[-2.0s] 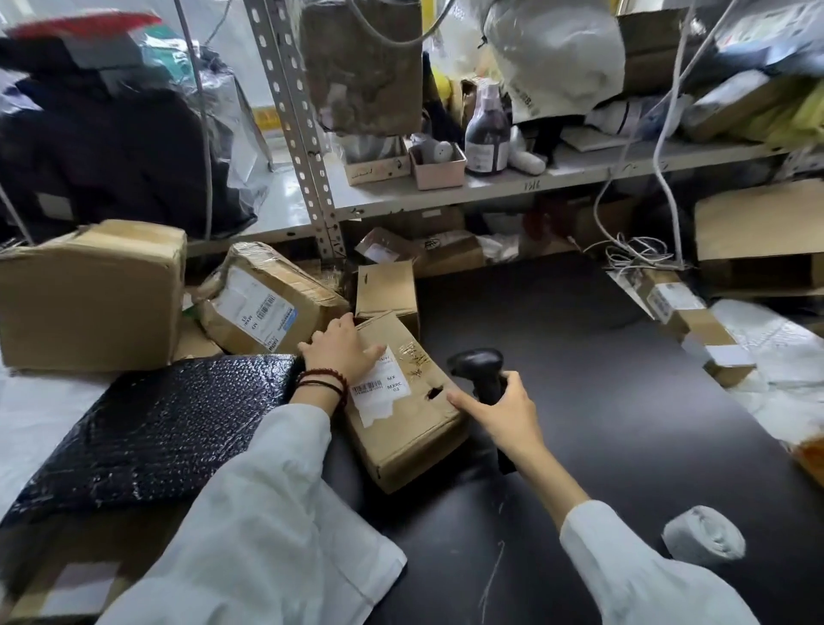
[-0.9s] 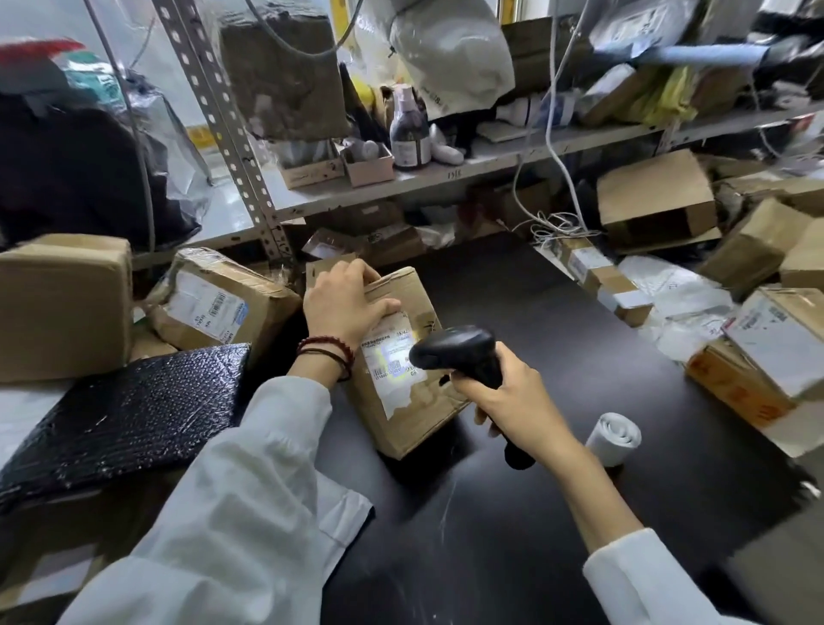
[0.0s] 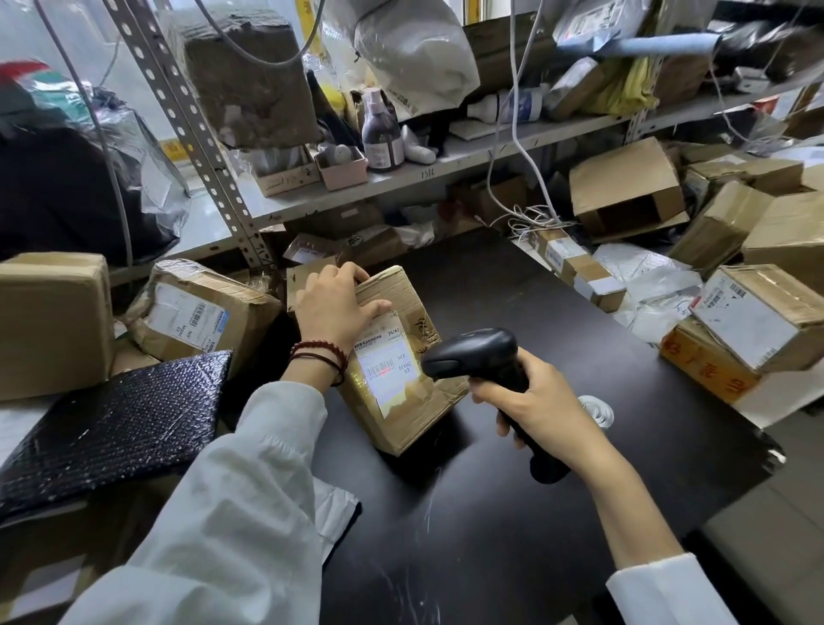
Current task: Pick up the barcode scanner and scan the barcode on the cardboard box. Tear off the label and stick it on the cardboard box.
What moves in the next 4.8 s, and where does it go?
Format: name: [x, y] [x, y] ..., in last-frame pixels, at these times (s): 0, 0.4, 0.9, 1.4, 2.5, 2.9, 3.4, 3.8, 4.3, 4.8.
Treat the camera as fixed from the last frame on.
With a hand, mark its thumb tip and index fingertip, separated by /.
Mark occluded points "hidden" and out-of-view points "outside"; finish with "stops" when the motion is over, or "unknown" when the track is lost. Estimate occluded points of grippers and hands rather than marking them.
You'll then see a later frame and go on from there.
worn cardboard box with a hole: [394, 361] [396, 361] [398, 371] [427, 438] [435, 429] stops
black barcode scanner: [500, 380] [516, 379] [525, 385] [516, 405] [529, 461] stops
white label roll: [594, 414] [594, 414] [594, 414] [594, 414] [582, 421] [585, 397] [582, 399] [567, 396] [569, 413] [575, 409]
left hand: [391, 297]/[364, 274] [387, 296]/[367, 268] [400, 299]/[384, 274] [429, 358]/[417, 344] [528, 392]/[539, 379] [557, 409]/[562, 381] [576, 416]/[569, 380] [558, 389]/[556, 348] [565, 412]/[564, 396] [567, 418]/[568, 400]
right hand: [471, 381]/[477, 369] [486, 383]/[490, 368] [500, 382]/[517, 374] [498, 406]/[518, 396] [573, 439]/[579, 398] [563, 397]/[589, 375] [581, 372]/[587, 381] [583, 384]/[570, 406] [587, 384]/[552, 404] [575, 394]/[603, 380]

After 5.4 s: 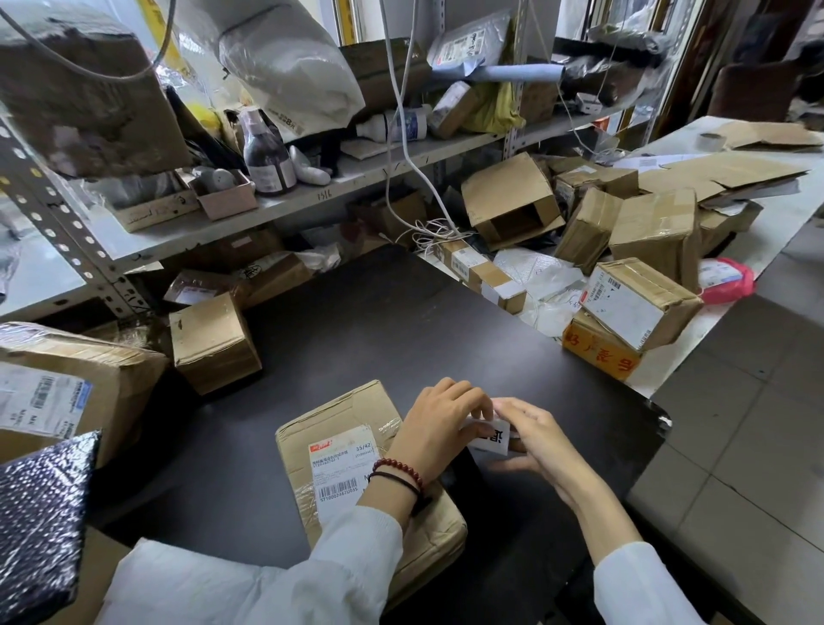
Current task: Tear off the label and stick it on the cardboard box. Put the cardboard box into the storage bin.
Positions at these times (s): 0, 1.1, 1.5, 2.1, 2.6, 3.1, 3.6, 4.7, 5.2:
worn cardboard box with a hole: [366, 486] [366, 486] [366, 486] [366, 486] [366, 486] [366, 486] [366, 486] outside outside
white label roll: [494, 432] [499, 425] [499, 429] [506, 420] [525, 433] stops
white label with black characters: [487, 434] [489, 422] [486, 424] [485, 423] [473, 408] [361, 403] [348, 416] [363, 581] outside
left hand: [493, 425]/[487, 414] [496, 425]/[485, 403] [488, 428]/[479, 414] [491, 427]/[482, 414] [467, 397]/[467, 393] [347, 390]/[347, 390] [348, 411]/[337, 398] outside/[275, 624] outside
right hand: [490, 402]/[476, 405] [503, 400]/[489, 408] [495, 398]/[480, 413] [515, 406]/[518, 411] [504, 403]/[536, 388] [370, 407]/[378, 390] [353, 416]/[372, 382] outside/[415, 596] outside

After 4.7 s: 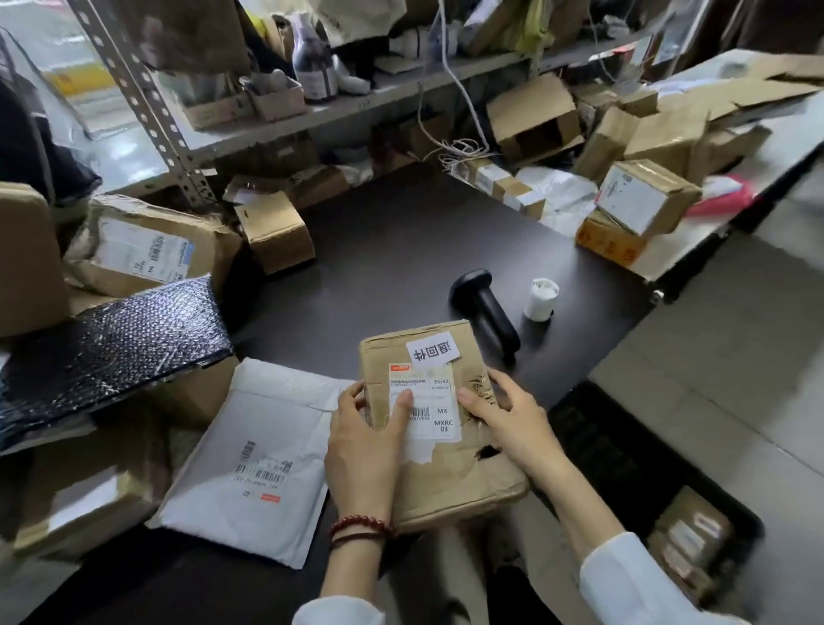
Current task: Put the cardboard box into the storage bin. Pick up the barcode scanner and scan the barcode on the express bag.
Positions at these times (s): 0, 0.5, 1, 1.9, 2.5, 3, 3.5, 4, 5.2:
worn cardboard box with a hole: [438, 423] [707, 442] outside [706, 533] [706, 527] [688, 539] [688, 539] hidden hidden
black barcode scanner: [485, 309] [485, 309] [485, 309] [485, 309] [485, 309] [485, 309] [485, 309] [482, 311] [359, 347]
white label with black characters: [433, 350] [776, 367] outside [746, 504] [761, 498] hidden hidden hidden hidden
white padded express bag: [257, 457] [257, 457] [257, 457] [257, 457] [257, 457] [257, 457] [257, 457] [257, 457] [318, 436]
left hand: [407, 386]/[370, 381] [714, 406]/[650, 359] outside [703, 517]/[706, 499] [721, 496]/[723, 479] [763, 373]/[746, 363] [524, 344]/[509, 341] [436, 321]/[422, 318] [290, 433]/[214, 449]
right hand: [456, 387]/[467, 368] [779, 433]/[779, 420] outside [743, 527]/[765, 533] [771, 532]/[785, 531] outside [593, 338]/[595, 319] [470, 304]/[487, 306] [344, 373]/[353, 338]

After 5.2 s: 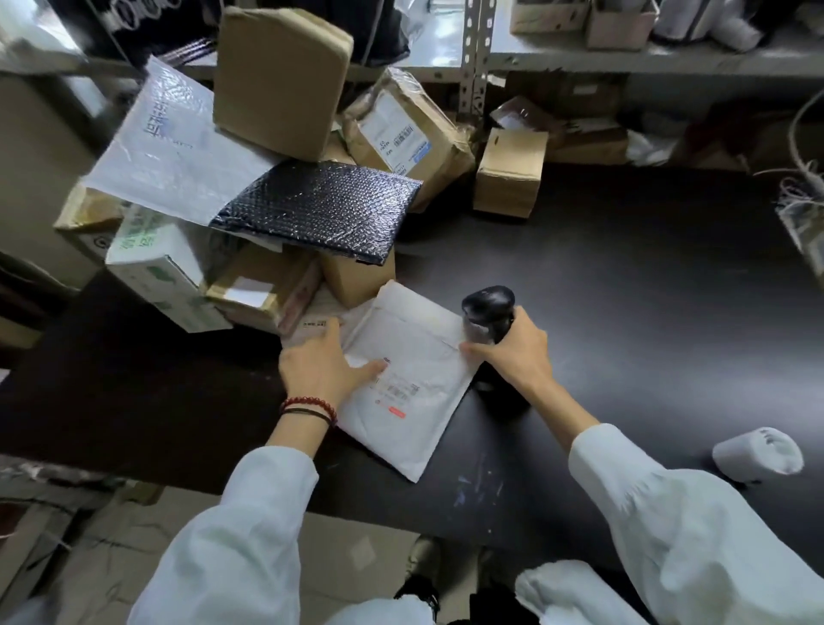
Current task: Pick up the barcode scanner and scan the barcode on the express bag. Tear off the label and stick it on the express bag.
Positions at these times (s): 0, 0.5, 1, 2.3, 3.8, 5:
black barcode scanner: [491, 332] [583, 337] [595, 344] [617, 382] [665, 445] [665, 445]
white label roll: [757, 455] [757, 455] [757, 455] [757, 455] [757, 455] [785, 456]
white padded express bag: [402, 376] [500, 385] [507, 365] [503, 302] [580, 440] [580, 440]
left hand: [383, 357]/[331, 323] [497, 380]/[471, 286] [508, 343]/[485, 277] [501, 283]/[482, 214] [746, 428]/[767, 416] [777, 424]/[782, 429]
right hand: [458, 345]/[492, 321] [551, 333]/[572, 325] [570, 341]/[578, 323] [586, 371]/[597, 357] outside [780, 446]/[780, 440]

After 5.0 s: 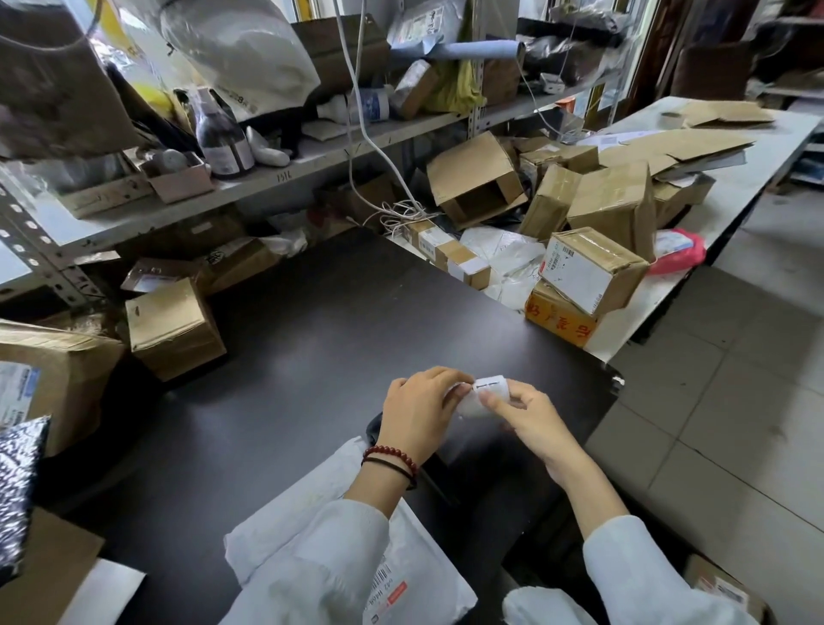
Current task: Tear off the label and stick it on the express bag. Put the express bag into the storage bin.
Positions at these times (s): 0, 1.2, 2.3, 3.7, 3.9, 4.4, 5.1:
white label roll: [487, 394] [477, 393] [474, 394] [467, 393] stops
white padded express bag: [348, 544] [348, 544] [348, 544] [335, 598] [328, 611] [302, 601] outside
white label with black characters: [483, 385] [467, 389] [363, 387] [327, 505] [326, 506] [309, 469] outside
left hand: [465, 383]/[472, 380] [463, 389]/[458, 378] [371, 385]/[361, 380] [295, 548]/[220, 546] [280, 578]/[230, 604] [261, 547]/[223, 535] [766, 597]/[727, 504]
right hand: [479, 392]/[478, 387] [475, 395]/[474, 378] [464, 393]/[482, 369] [343, 541]/[358, 477] [346, 551]/[379, 478] [352, 477]/[361, 475] outside

